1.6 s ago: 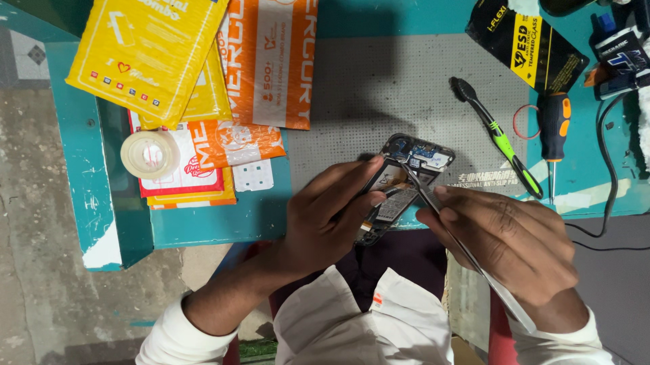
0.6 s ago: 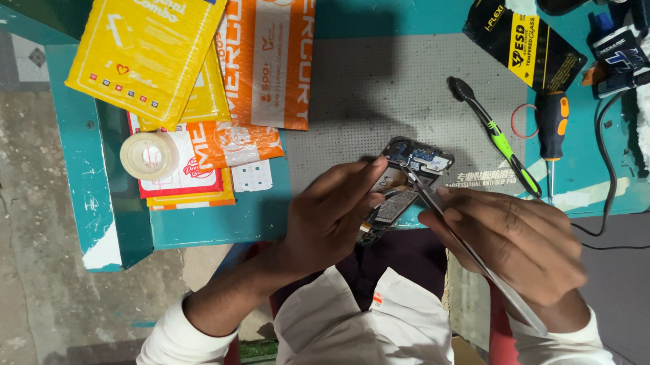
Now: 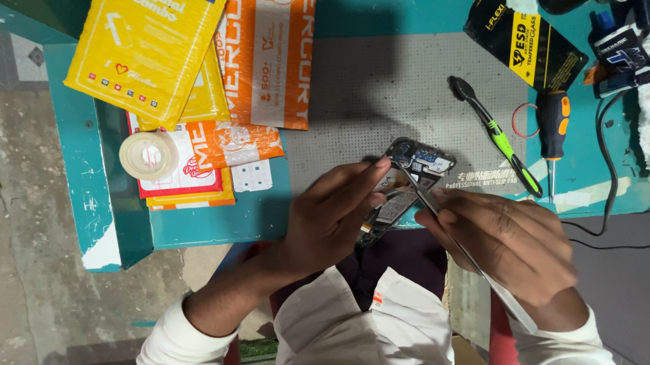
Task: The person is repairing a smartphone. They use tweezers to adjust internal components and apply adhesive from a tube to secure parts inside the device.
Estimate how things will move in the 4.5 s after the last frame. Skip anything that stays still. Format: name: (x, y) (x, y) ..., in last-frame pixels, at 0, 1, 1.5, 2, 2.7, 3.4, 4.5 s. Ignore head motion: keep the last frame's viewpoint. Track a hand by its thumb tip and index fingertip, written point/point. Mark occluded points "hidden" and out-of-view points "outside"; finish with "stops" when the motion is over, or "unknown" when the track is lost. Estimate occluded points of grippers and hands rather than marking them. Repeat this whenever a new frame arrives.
metal tweezers: (468, 250) (467, 250) (467, 250) (466, 250) (468, 254) (472, 254) (495, 252)
right hand: (425, 213)/(448, 215) (421, 215)/(448, 211) (423, 214)/(449, 212) (422, 215)/(448, 212) (423, 218)/(442, 216) (429, 218)/(450, 217) (434, 217)/(460, 204)

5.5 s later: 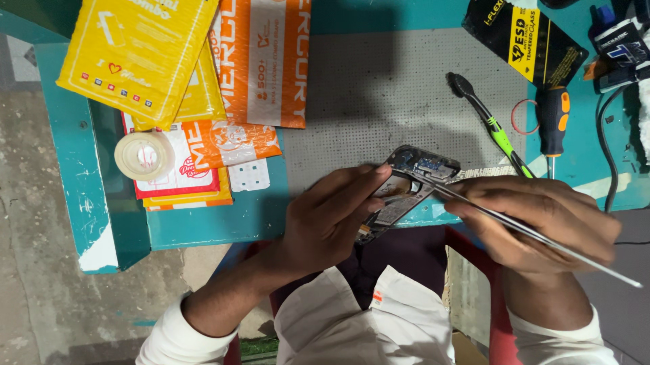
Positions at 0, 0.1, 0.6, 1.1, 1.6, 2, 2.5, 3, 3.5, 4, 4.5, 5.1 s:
opened smartphone: (403, 193) (403, 193) (405, 197) (405, 198) (403, 195) (400, 193) (395, 189) (390, 188) (389, 188) (364, 230) (362, 229) (361, 209)
metal tweezers: (523, 229) (527, 223) (530, 206) (518, 204) (531, 213) (594, 170) (504, 115) (465, 136) (516, 68) stops
green and black toothbrush: (497, 131) (497, 131) (497, 131) (497, 131) (497, 131) (497, 131) (497, 131) (497, 131) (536, 129) (494, 163) (553, 109) (553, 109)
left hand: (380, 204)/(385, 170) (380, 206)/(384, 170) (376, 209)/(377, 177) (374, 211)/(376, 179) (375, 209)/(377, 174) (372, 204)/(373, 169) (371, 193)/(370, 155) (370, 187)/(368, 148) (370, 188)/(367, 146) (348, 224)/(347, 187) (349, 222)/(345, 186) (349, 201)/(346, 163)
right hand: (452, 198)/(480, 186) (455, 196)/(482, 184) (477, 191)/(490, 169) (474, 190)/(487, 178) (487, 199)/(496, 182) (568, 155)/(561, 150) (472, 145)/(507, 137) (463, 161)/(480, 130) (498, 136)/(512, 111) (481, 195)/(466, 168) (412, 181)/(407, 162) (402, 186)/(406, 152)

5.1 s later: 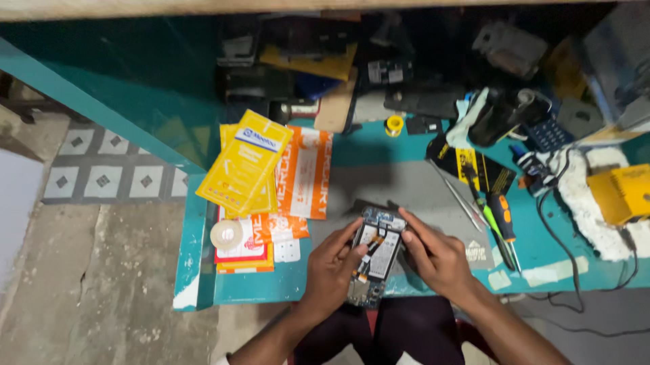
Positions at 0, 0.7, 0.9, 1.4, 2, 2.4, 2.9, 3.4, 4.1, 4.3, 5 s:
opened smartphone: (374, 254) (376, 231) (378, 231) (381, 230) (379, 232) (381, 232) (383, 232) (389, 233) (392, 235) stops
left hand: (364, 248)/(361, 220) (365, 228)/(363, 195) (366, 227)/(366, 196) (368, 228)/(366, 198) (369, 229)/(367, 200) (370, 231)/(368, 205) (371, 232)/(369, 205) (372, 235)/(375, 208) (377, 239)/(380, 214) stops
right hand: (404, 236)/(404, 210) (380, 233)/(394, 185) (375, 245)/(384, 198) (376, 249)/(383, 204) (380, 243)/(395, 196) (399, 220)/(411, 182) (391, 228)/(407, 187) (381, 267)/(386, 222) (386, 264)/(394, 220) (384, 264)/(389, 219) (392, 269)/(398, 226)

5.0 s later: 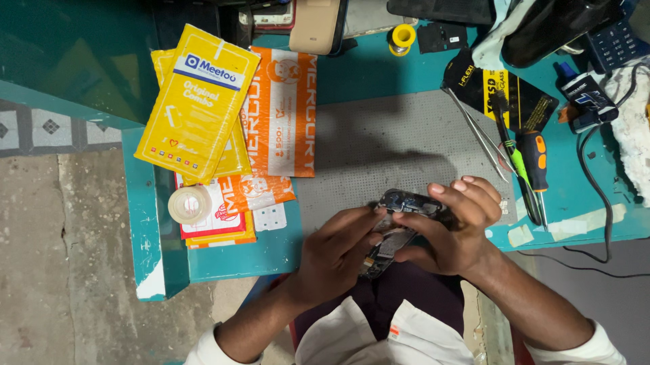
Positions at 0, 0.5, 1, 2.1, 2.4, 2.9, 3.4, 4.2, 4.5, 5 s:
opened smartphone: (395, 231) (395, 232) (396, 232) (393, 230) (394, 229) (395, 229) (395, 229) (393, 222) (386, 181) (352, 188)
left hand: (378, 239)/(382, 212) (377, 237)/(380, 212) (377, 240)/(383, 214) (375, 236)/(379, 209) (374, 236)/(380, 211) (375, 237)/(381, 211) (376, 236)/(380, 211) (367, 231)/(358, 184) (350, 222)/(339, 177) (331, 204)/(331, 188)
right hand: (393, 266)/(400, 219) (393, 267)/(400, 215) (396, 263)/(403, 216) (386, 242)/(421, 222) (383, 242)/(409, 222) (381, 244)/(407, 218) (382, 245)/(403, 211) (446, 184)/(417, 181) (464, 168)/(433, 159) (405, 241)/(400, 212)

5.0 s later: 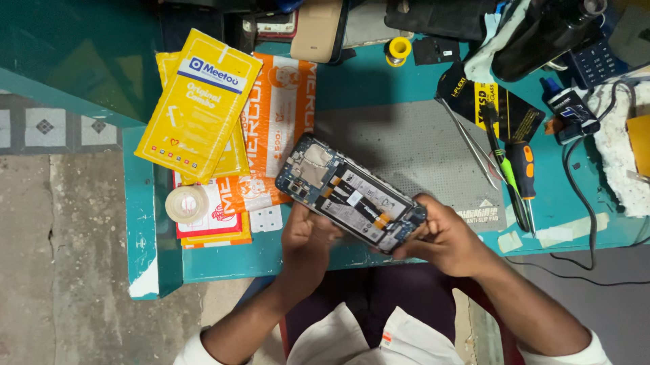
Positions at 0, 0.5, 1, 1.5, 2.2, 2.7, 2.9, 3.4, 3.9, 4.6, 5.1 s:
left hand: (330, 209)/(330, 194) (347, 220)/(327, 187) (348, 221)/(328, 188) (348, 224)/(329, 191) (348, 225)/(330, 191) (347, 225)/(328, 193) (347, 225)/(330, 193) (348, 225)/(331, 192) (349, 226)/(333, 194) (349, 228)/(334, 191) (359, 249)/(341, 191)
right hand: (400, 247)/(396, 219) (393, 237)/(410, 188) (392, 241)/(401, 194) (392, 242)/(399, 196) (392, 242)/(405, 200) (392, 239)/(411, 197) (392, 241)/(404, 198) (392, 240)/(407, 197) (391, 243)/(403, 198) (389, 240)/(402, 196) (393, 244)/(404, 210)

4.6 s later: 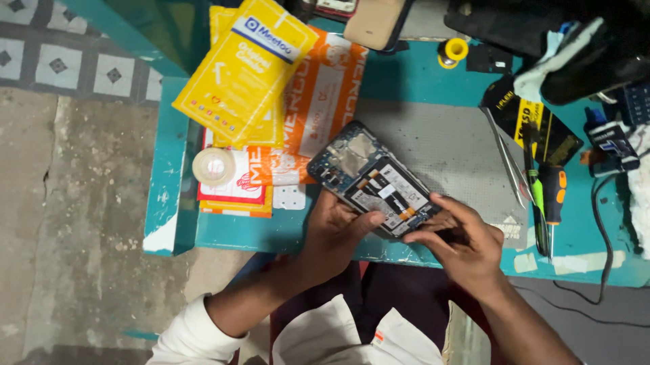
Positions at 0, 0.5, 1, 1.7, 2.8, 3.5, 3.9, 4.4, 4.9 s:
opened smartphone: (374, 181) (372, 178) (374, 178) (377, 181) (402, 202) (398, 210) (392, 207) stops
left hand: (378, 216)/(366, 176) (389, 237)/(376, 177) (393, 236)/(376, 174) (390, 229)/(378, 176) (395, 235)/(391, 205) (381, 223)/(381, 227) (375, 214)/(381, 213) (373, 213)/(377, 214) (372, 209)/(378, 206)
right hand: (411, 235)/(436, 192) (412, 239)/(432, 207) (411, 239)/(430, 212) (411, 239)/(431, 215) (424, 227)/(428, 211) (413, 243)/(420, 230) (410, 246)/(419, 232) stops

